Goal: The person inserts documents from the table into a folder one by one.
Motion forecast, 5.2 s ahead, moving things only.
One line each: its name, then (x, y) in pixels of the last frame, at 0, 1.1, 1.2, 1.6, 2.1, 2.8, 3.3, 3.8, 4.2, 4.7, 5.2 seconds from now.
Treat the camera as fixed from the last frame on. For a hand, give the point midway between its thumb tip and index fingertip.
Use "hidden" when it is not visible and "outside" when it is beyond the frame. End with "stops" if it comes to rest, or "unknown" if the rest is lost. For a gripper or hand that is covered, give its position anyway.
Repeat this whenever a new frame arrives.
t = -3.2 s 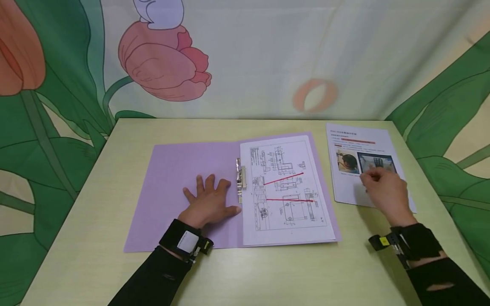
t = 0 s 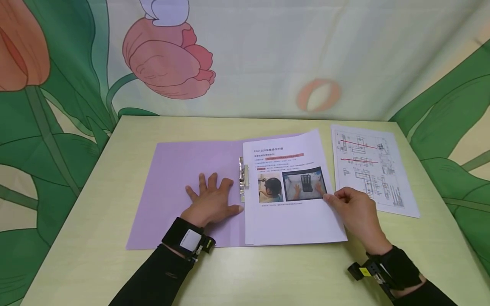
technical drawing sheet with red lines: (372, 168) (372, 168) (372, 168) (372, 168) (372, 168) (372, 168) (372, 168) (373, 169) (381, 170) (395, 161) (410, 143)
right hand: (326, 197) (318, 198) (318, 198) (318, 198) (317, 198) (367, 177) (388, 184) (396, 180) (399, 178) (416, 165) (423, 148)

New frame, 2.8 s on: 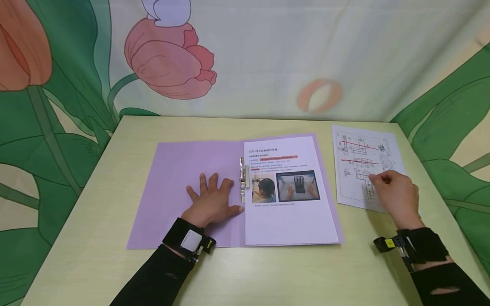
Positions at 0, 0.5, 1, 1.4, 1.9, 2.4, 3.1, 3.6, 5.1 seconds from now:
technical drawing sheet with red lines: (372, 167) (372, 167) (370, 168) (373, 168) (383, 157) (393, 138) (306, 181) (297, 188) (287, 190)
right hand: (368, 178) (389, 185) (397, 181) (400, 178) (417, 166) (424, 149) (337, 189) (327, 195) (319, 198)

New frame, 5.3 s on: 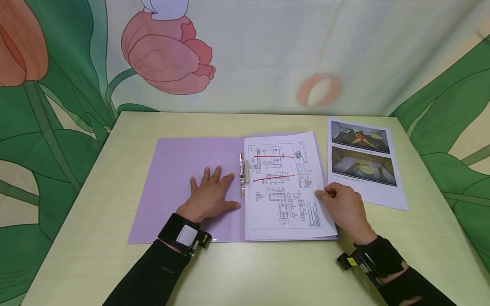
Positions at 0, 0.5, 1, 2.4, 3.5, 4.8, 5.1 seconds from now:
sheet with two large photos: (364, 161) (364, 161) (364, 161) (368, 161) (389, 134) (291, 185) (288, 185)
right hand: (318, 193) (317, 189) (295, 198) (389, 174) (424, 146) (321, 197) (319, 196)

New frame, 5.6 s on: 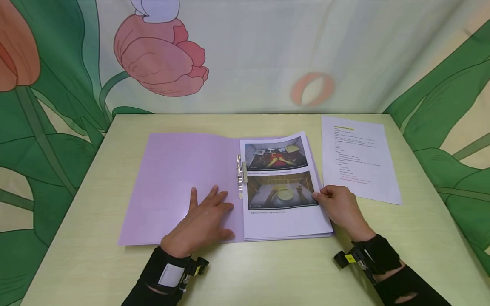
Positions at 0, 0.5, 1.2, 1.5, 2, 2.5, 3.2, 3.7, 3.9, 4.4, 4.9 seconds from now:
text sheet with yellow highlighted title: (358, 158) (358, 158) (358, 158) (358, 158) (356, 160) (364, 157) (382, 130) (307, 165) (295, 176) (287, 186) (283, 187)
right hand: (313, 195) (313, 195) (345, 180) (376, 175) (384, 175) (393, 170) (420, 152) (345, 181) (331, 188) (322, 195) (317, 197)

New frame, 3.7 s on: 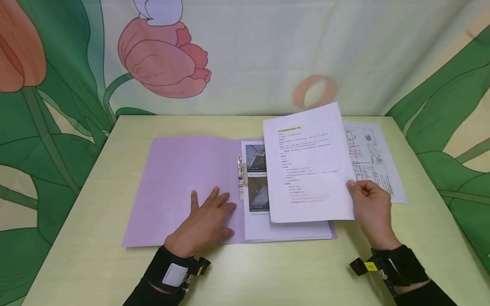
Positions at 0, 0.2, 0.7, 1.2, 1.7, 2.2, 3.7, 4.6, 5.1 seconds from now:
text sheet with yellow highlighted title: (308, 167) (296, 178) (288, 187) (284, 188) stops
technical drawing sheet with red lines: (367, 161) (367, 161) (367, 161) (367, 161) (367, 161) (367, 161) (358, 156) (356, 160) (361, 160)
right hand: (346, 182) (332, 190) (323, 197) (318, 199) (318, 199) (319, 199) (378, 180) (381, 181) (396, 173)

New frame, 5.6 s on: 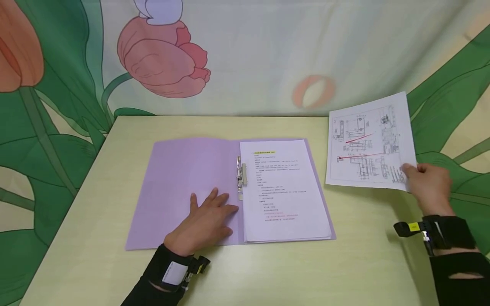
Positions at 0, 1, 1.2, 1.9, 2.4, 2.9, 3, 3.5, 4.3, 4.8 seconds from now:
technical drawing sheet with red lines: (370, 145) (370, 152) (373, 147) (326, 157) (288, 189) (287, 192) stops
right hand: (400, 168) (400, 172) (400, 171) (357, 180) (322, 203) stops

